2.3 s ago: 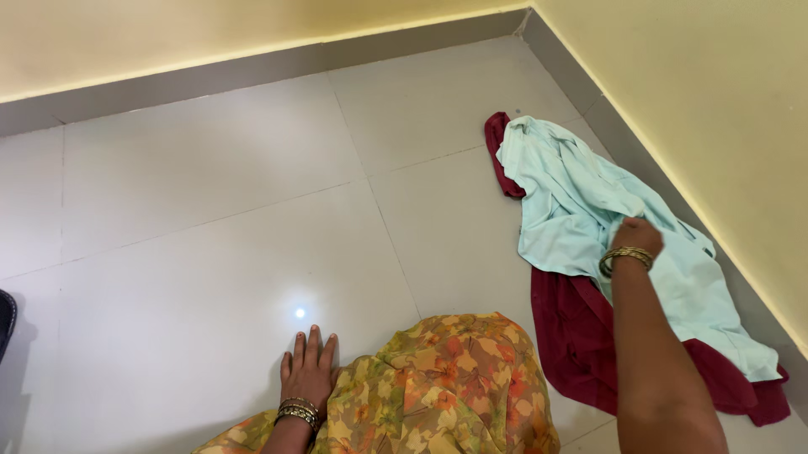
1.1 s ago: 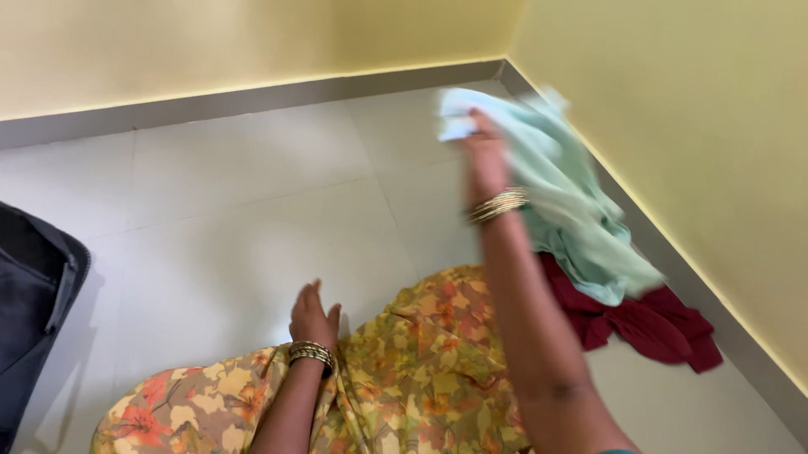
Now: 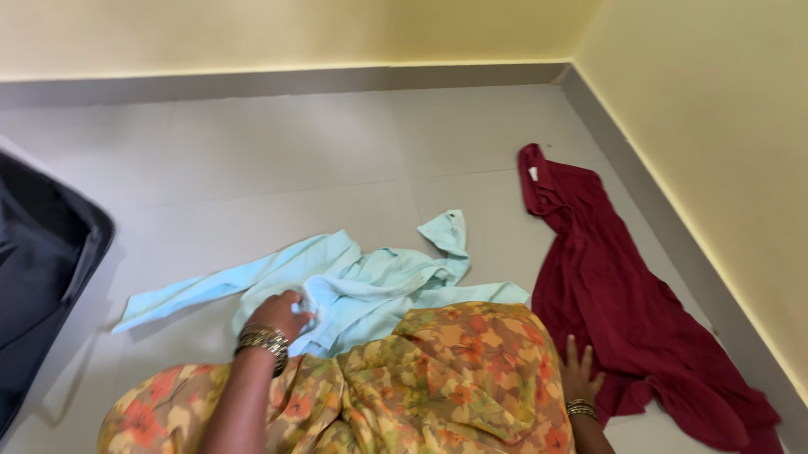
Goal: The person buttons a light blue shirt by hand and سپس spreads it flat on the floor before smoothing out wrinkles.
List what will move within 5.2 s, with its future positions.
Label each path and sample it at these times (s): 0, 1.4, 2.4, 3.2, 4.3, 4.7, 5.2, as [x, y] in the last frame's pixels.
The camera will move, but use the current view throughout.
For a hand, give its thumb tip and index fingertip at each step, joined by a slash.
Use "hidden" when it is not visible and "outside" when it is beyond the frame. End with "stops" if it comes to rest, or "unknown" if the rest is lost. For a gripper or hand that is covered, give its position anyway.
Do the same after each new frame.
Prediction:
left hand: [311, 316]/[297, 298] [267, 251]/[257, 243] [300, 290]/[305, 283] [286, 262]/[280, 264] [322, 256]/[313, 243] [305, 278]/[313, 284] [290, 303]/[293, 307]
right hand: [544, 362]/[549, 336] [458, 227]/[455, 219] [413, 232]/[410, 232] [443, 220]/[439, 222] [381, 258]/[385, 246] [370, 275]/[372, 269] [372, 257]/[367, 245]

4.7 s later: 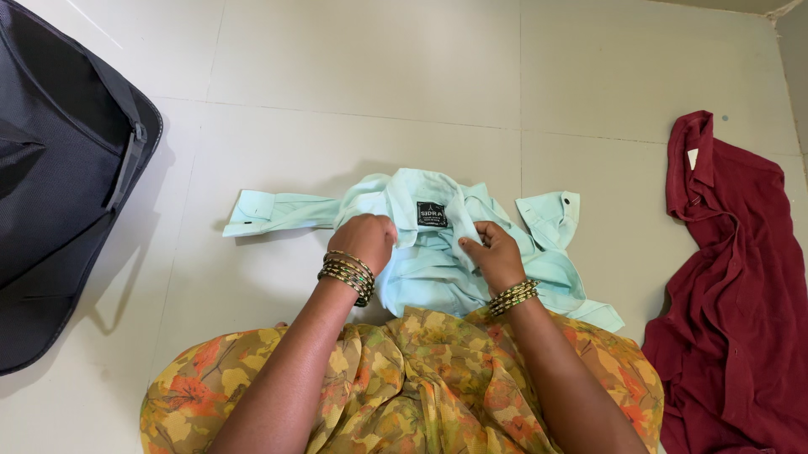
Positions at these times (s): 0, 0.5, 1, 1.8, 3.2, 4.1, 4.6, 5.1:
light blue shirt: [439, 252] [434, 251] [432, 249] [418, 233] [427, 245] [421, 227] stops
left hand: [384, 233]/[392, 242] [360, 255]/[362, 256] [367, 258]/[370, 260] [345, 202]/[338, 199] [398, 310]/[396, 299] [439, 249]/[442, 243] [439, 250]/[442, 245] [436, 249]/[436, 244]
right hand: [461, 241]/[464, 230] [477, 229]/[472, 207] [447, 260]/[451, 247] [483, 226]/[475, 223] [472, 235]/[474, 231] [457, 243]/[462, 242] [449, 250]/[447, 250] [459, 253]/[448, 250]

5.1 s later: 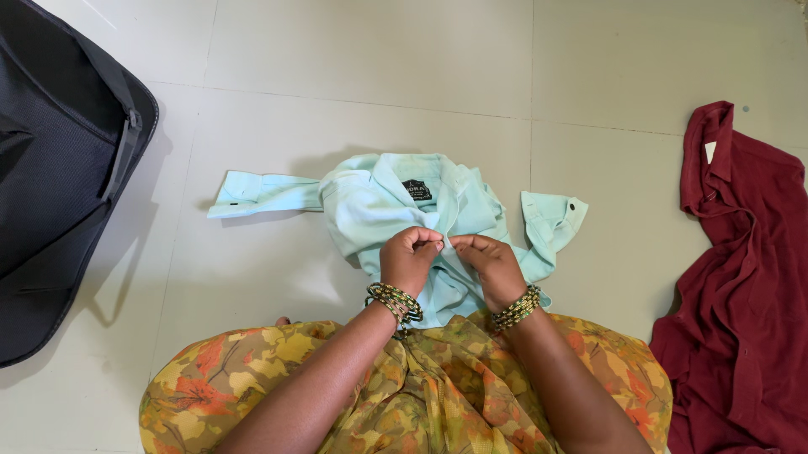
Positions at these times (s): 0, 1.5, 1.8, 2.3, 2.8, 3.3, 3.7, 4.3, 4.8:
light blue shirt: [423, 221] [423, 219] [422, 217] [421, 229] [416, 231] [416, 225] [418, 219] [404, 217] [403, 218]
left hand: [439, 244]/[439, 239] [436, 243]/[429, 243] [437, 248]/[433, 247] [388, 206]/[390, 203] [376, 260]/[379, 262] [394, 240]/[388, 219] [401, 230]/[399, 223] [439, 256]/[441, 243] [437, 249]/[438, 243]
right hand: [462, 249]/[451, 244] [448, 252]/[448, 251] [459, 244]/[452, 250] [449, 251]/[451, 244] [442, 261]/[444, 260] [447, 254]/[442, 252] [481, 232]/[474, 234] [450, 248]/[451, 247] [449, 251]/[453, 248]

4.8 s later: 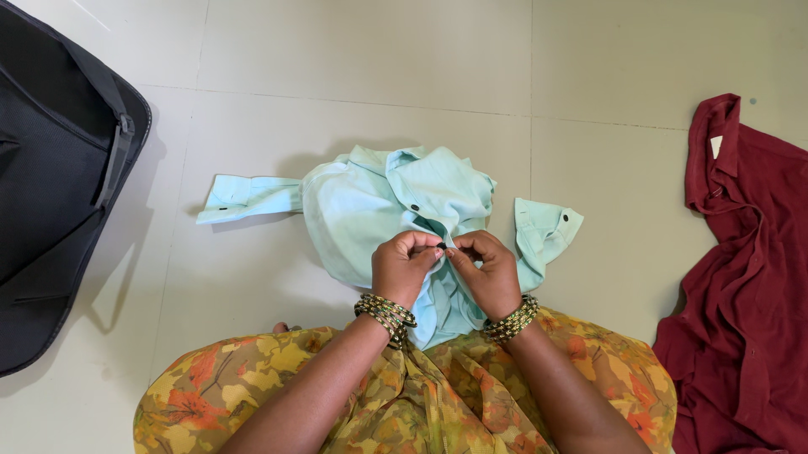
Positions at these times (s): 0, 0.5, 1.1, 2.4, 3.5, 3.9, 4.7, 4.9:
light blue shirt: [404, 219] [405, 225] [407, 222] [413, 215] [406, 230] [408, 218] [401, 226] [417, 245]
left hand: [439, 250]/[440, 244] [437, 255]/[438, 250] [444, 252]/[440, 251] [425, 238]/[419, 234] [412, 276]/[414, 270] [417, 260]/[417, 254] [391, 249]/[390, 255] [366, 213]/[364, 221]
right hand: [451, 253]/[454, 249] [454, 258]/[449, 255] [448, 258]/[456, 254] [422, 288]/[445, 258] [461, 306]/[468, 294] [460, 305]/[468, 295] [483, 265]/[492, 257] [539, 204]/[549, 201]

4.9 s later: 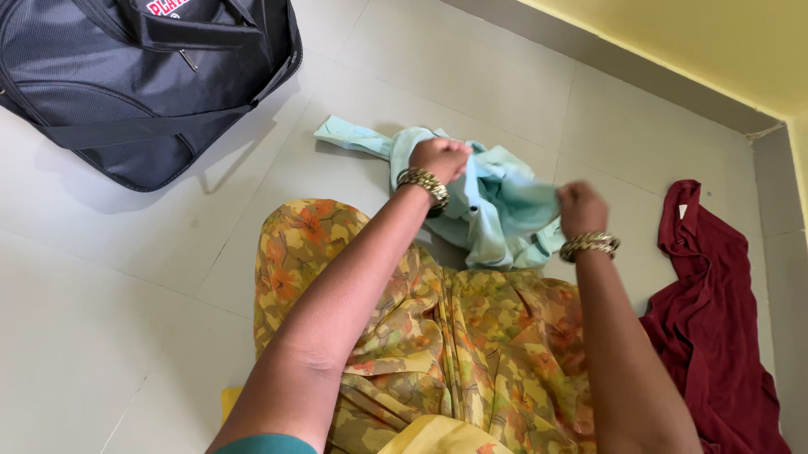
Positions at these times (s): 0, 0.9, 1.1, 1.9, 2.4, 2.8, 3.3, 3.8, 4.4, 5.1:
light blue shirt: [480, 195] [460, 195] stops
left hand: [469, 150]/[465, 156] [470, 245]/[470, 241] [468, 244]/[469, 242] [467, 244]/[469, 240] [469, 247]/[471, 245] [472, 248]/[470, 248] [468, 247]/[466, 246] [468, 246]/[467, 245] [464, 244]/[455, 243] [467, 245]/[460, 243]
right hand: [560, 190]/[565, 192] [476, 248]/[476, 248] [490, 245]/[494, 246] [480, 254]/[478, 251] [476, 254]/[479, 253] [476, 254]/[480, 251] [472, 254]/[476, 254] [469, 256]/[473, 255] [469, 255]/[474, 253] [478, 251]/[477, 254]

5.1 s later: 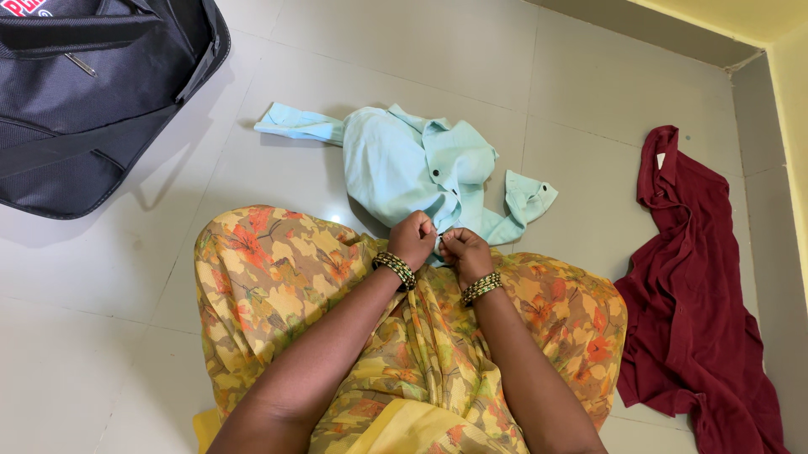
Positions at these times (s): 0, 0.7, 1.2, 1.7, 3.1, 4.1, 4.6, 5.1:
left hand: [433, 231]/[426, 231] [428, 230]/[425, 232] [435, 236]/[429, 231] [434, 236]/[424, 233] [422, 166]/[408, 165] [420, 232]/[410, 212] [414, 219]/[408, 209] [445, 214]/[444, 211]
right hand: [447, 236]/[447, 238] [442, 237]/[442, 240] [441, 242]/[445, 238] [445, 238]/[446, 237] [432, 228]/[438, 214] [439, 216]/[436, 204] [440, 211]/[444, 206] [466, 205]/[465, 199]

